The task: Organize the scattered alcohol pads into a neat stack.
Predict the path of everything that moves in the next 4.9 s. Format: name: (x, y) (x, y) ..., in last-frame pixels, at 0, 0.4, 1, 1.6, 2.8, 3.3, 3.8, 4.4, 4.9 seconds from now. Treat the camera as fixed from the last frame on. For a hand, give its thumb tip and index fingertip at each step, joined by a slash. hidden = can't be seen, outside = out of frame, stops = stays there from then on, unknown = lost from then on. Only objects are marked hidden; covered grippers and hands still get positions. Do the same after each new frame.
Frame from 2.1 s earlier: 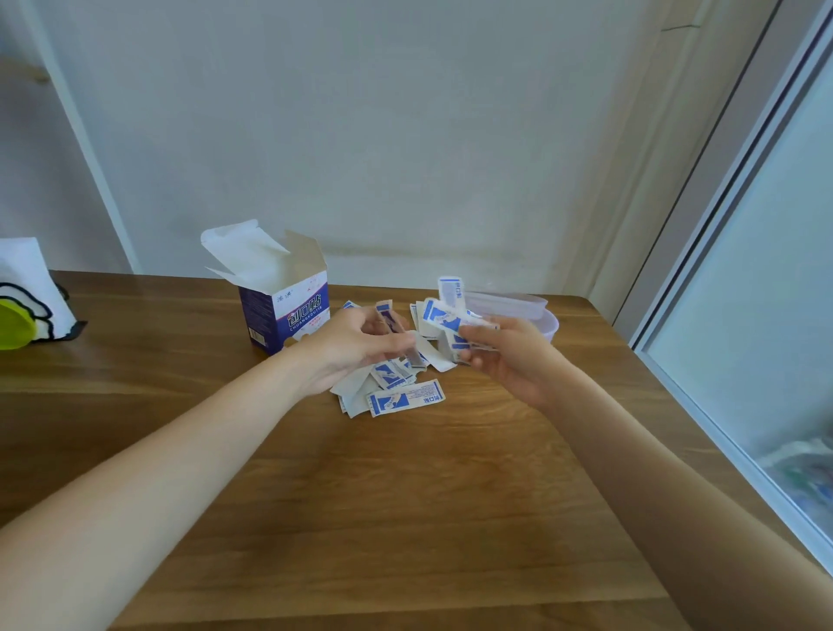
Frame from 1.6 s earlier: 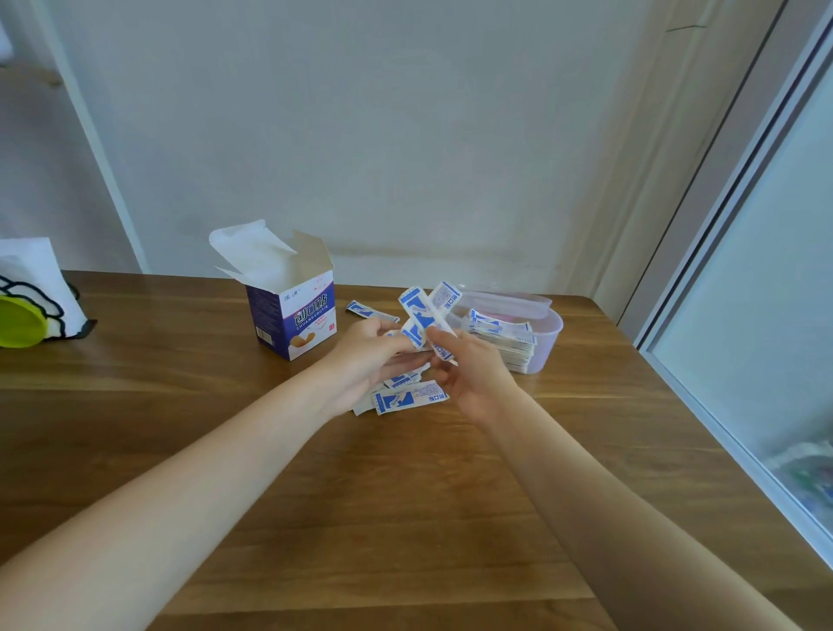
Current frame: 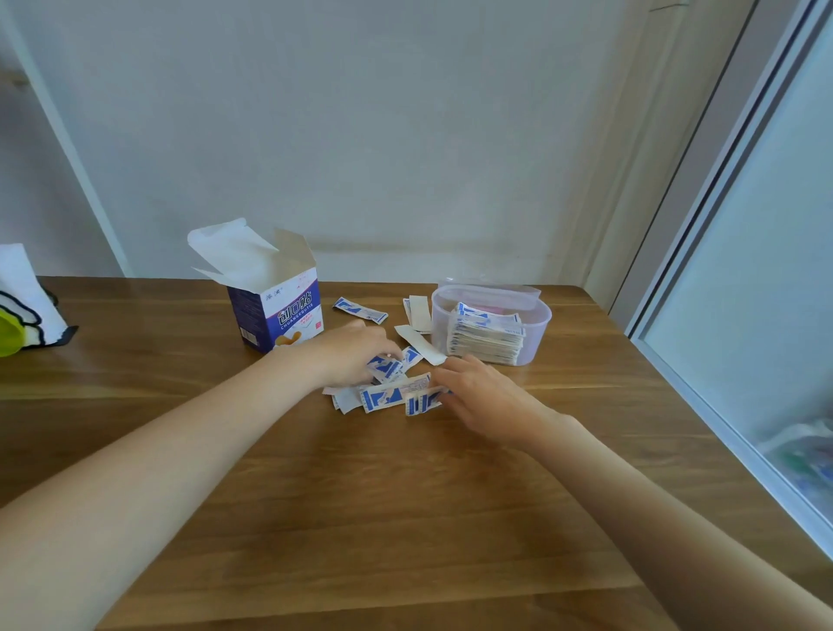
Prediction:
stack of blue and white pads: (424, 402) (430, 343) (428, 352) (418, 394) (438, 406) (438, 404) (475, 306) (490, 299) (496, 302)
left hand: (382, 373)/(406, 349) (405, 320)/(397, 312) (374, 331)/(362, 301) (400, 400)/(388, 384) (421, 406)/(424, 400) (413, 396)/(416, 379) (437, 300)/(436, 289) (459, 291)/(462, 294) (458, 280)/(456, 286)
right hand: (434, 388)/(423, 378) (435, 345)/(434, 357) (419, 344)/(411, 352) (437, 381)/(422, 369) (453, 409)/(454, 392) (467, 391)/(452, 385) (504, 307)/(503, 297) (525, 299)/(525, 305) (535, 283)/(524, 290)

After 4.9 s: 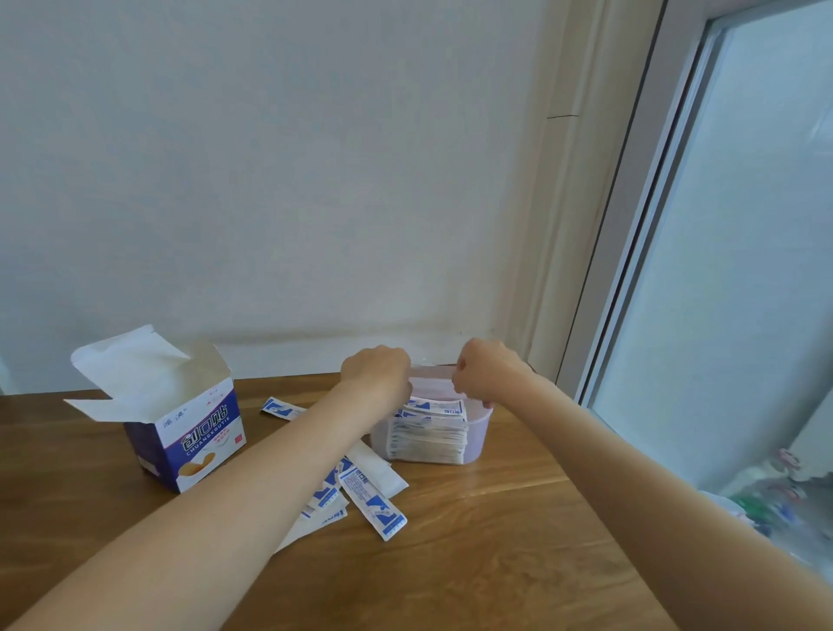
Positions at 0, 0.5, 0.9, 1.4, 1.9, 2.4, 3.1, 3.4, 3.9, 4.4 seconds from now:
stack of blue and white pads: hidden hidden hidden (312, 496) (319, 515) (340, 501) (337, 472) (332, 471) (314, 487) (328, 455)
blue and white wrapped pad: (372, 502) (372, 502) (372, 502) (340, 518) (333, 570) (333, 570) (409, 558) (388, 559) (355, 548) (378, 504)
left hand: (394, 375)/(392, 381) (386, 393)/(392, 405) (351, 373)/(343, 400) (307, 506)/(334, 471) (315, 532)/(342, 492) (346, 525)/(358, 469) (347, 427)/(342, 430) (313, 432)/(313, 443) (282, 471)/(282, 472) (311, 465)/(312, 437)
right hand: (472, 375)/(463, 381) (459, 397)/(459, 396) (396, 395)/(403, 418) (351, 505)/(340, 501) (377, 521)/(368, 477) (412, 487)/(414, 469) (429, 542)/(428, 502) (387, 527)/(394, 522) (338, 470)/(335, 468) (326, 468)/(338, 436)

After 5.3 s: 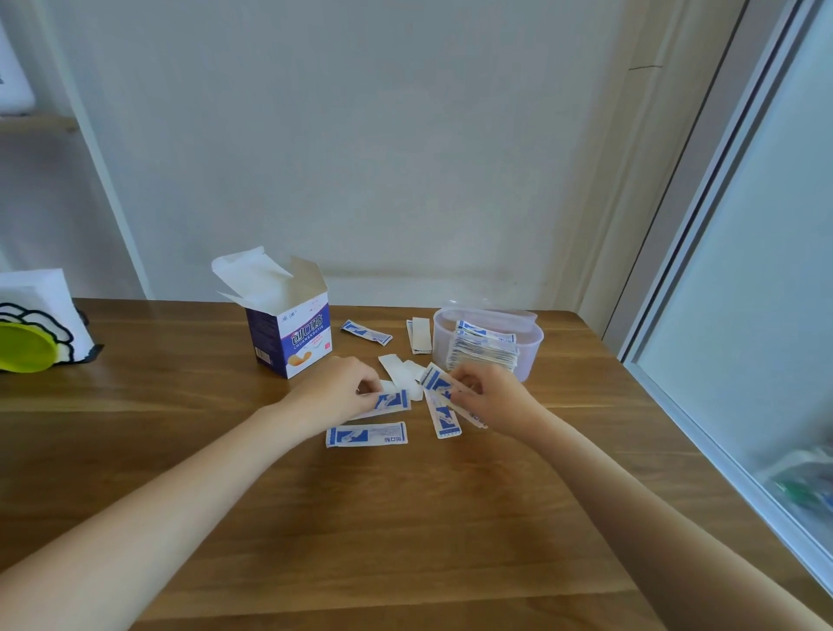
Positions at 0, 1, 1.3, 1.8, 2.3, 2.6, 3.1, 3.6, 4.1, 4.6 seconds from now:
stack of blue and white pads: (450, 393) (615, 413) (623, 412) (631, 408) (617, 399) (602, 380) (566, 421) (563, 418) (507, 307) (486, 319)
left hand: (380, 394)/(383, 394) (575, 389)/(572, 385) (624, 421)/(621, 397) (646, 414)/(627, 391) (609, 385)/(616, 398) (601, 385)/(598, 391) (554, 416)/(548, 415) (546, 404)/(552, 402) (481, 289)/(472, 282) (450, 313)/(456, 317)
right hand: (448, 388)/(442, 380) (617, 409)/(612, 406) (631, 409)/(629, 396) (642, 408)/(637, 406) (624, 396)/(627, 385) (612, 371)/(594, 372) (579, 430)/(584, 419) (584, 418)/(572, 401) (534, 307)/(547, 301) (523, 320)/(517, 309)

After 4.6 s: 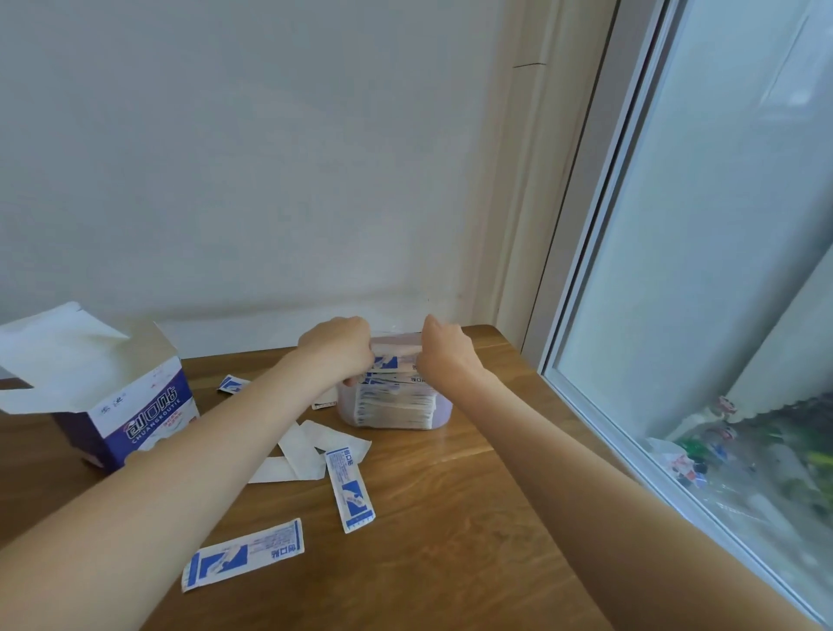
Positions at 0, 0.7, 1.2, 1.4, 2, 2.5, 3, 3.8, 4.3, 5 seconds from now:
stack of blue and white pads: (394, 356) (391, 371) (387, 382) stops
stack of blue and white pads: hidden hidden hidden hidden hidden (286, 459) (281, 471) (251, 427) (277, 409) (312, 452)
blue and white wrapped pad: (349, 489) (349, 489) (349, 489) (335, 504) (287, 458) (278, 538) (318, 497) (325, 487) stops
blue and white wrapped pad: (243, 554) (243, 554) (243, 554) (230, 578) (213, 594) stops
left hand: (350, 357)/(360, 359) (364, 352)/(355, 363) (319, 453)/(299, 451) (279, 550)/(282, 510) (170, 491)/(235, 459) (233, 489)/(282, 426) (269, 473)/(290, 435) (252, 422)/(234, 447) (255, 398)/(273, 409) (275, 496)/(280, 464)
right hand: (436, 355)/(428, 342) (437, 350)/(432, 354) (325, 472)/(341, 446) (328, 481)/(336, 456) (278, 453)/(284, 443) (305, 469)/(309, 446) (312, 498)/(308, 471) (281, 412)/(282, 409) (291, 390)/(290, 392) (325, 436)/(325, 435)

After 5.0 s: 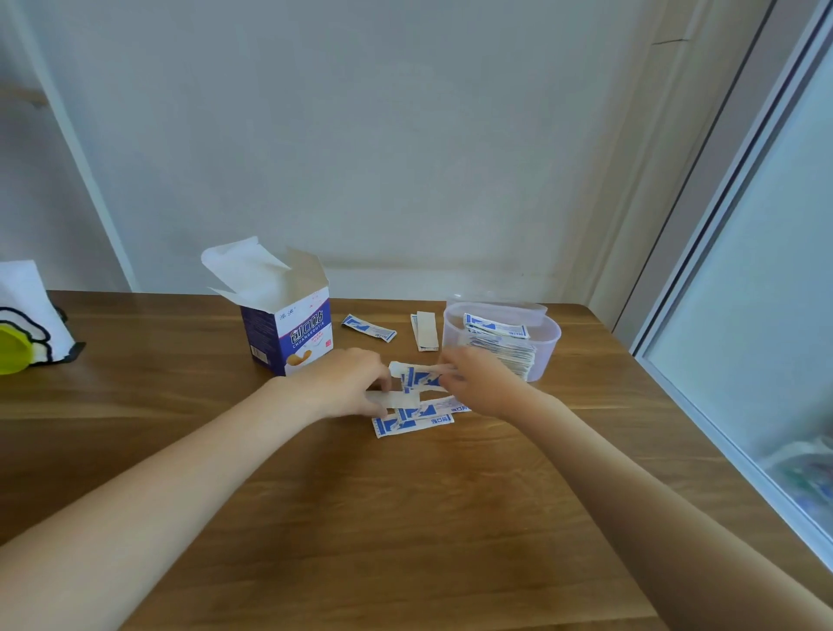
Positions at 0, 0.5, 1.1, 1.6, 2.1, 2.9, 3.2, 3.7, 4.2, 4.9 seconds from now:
stack of blue and white pads: (424, 379) (423, 408) (417, 407) (411, 401) (424, 397) (460, 339) (505, 310) (499, 325) stops
small stack of wrapped pads: (424, 330) (424, 330) (424, 330) (424, 330) (424, 330) (424, 330) (424, 330) (424, 330) (424, 330) (391, 333)
blue and white wrapped pad: (370, 328) (370, 328) (370, 328) (370, 328) (370, 328) (370, 328) (370, 328) (370, 328) (370, 328) (370, 362)
left hand: (394, 407)/(395, 386) (369, 350)/(386, 349) (391, 421)/(387, 378) (407, 407)/(411, 393) (416, 413)/(411, 389) (430, 331)/(432, 322) (471, 299)/(467, 294) (472, 316)/(461, 319) (452, 269)/(441, 297) (361, 365)/(373, 366)
right hand: (438, 367)/(434, 369) (427, 415)/(422, 378) (427, 411)/(437, 393) (416, 405)/(408, 385) (450, 412)/(454, 391) (491, 339)/(484, 336) (540, 308)/(539, 302) (545, 331)/(546, 334) (543, 284)/(529, 288) (400, 358)/(395, 341)

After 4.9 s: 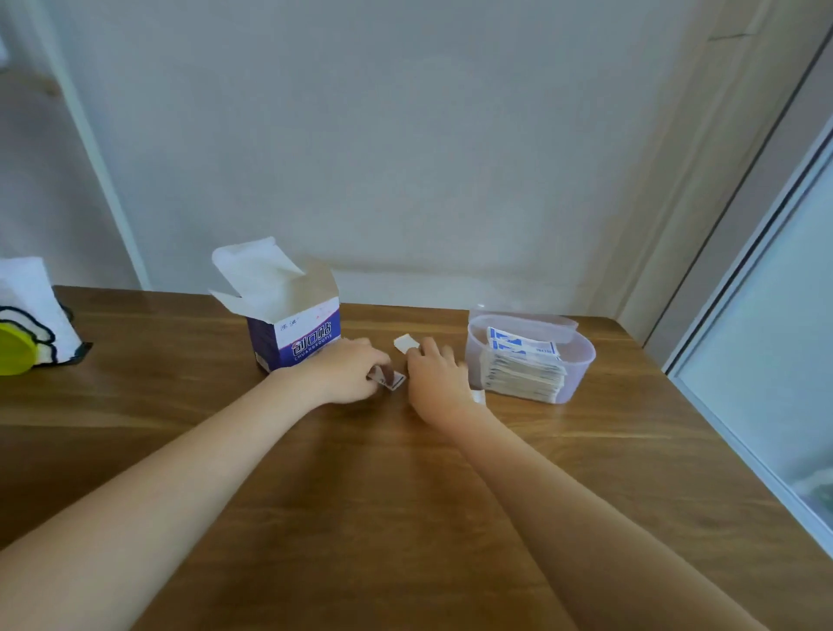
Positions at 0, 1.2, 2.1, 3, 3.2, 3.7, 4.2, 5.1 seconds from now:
small stack of wrapped pads: (409, 345) (487, 409) (462, 379) (503, 389) (513, 414) (532, 406) (493, 402) (482, 418)
blue and white wrapped pad: (387, 377) (427, 439) (405, 426) hidden hidden hidden hidden hidden
blue and white wrapped pad: (478, 397) (478, 397) (478, 397) (501, 469) (506, 470) (497, 445) (474, 425) hidden
left hand: (377, 379)/(389, 379) (447, 425)/(444, 402) (392, 420)/(399, 399) (486, 450)/(482, 405) (491, 461)/(492, 440) (471, 458)/(462, 453) (458, 422)/(459, 416) (465, 414)/(473, 397)
right hand: (418, 372)/(412, 353) (494, 415)/(485, 390) (459, 363)/(455, 338) (515, 387)/(508, 399) (524, 410)/(518, 411) (527, 394)/(519, 394) (496, 395)/(486, 402) (511, 418)/(503, 408)

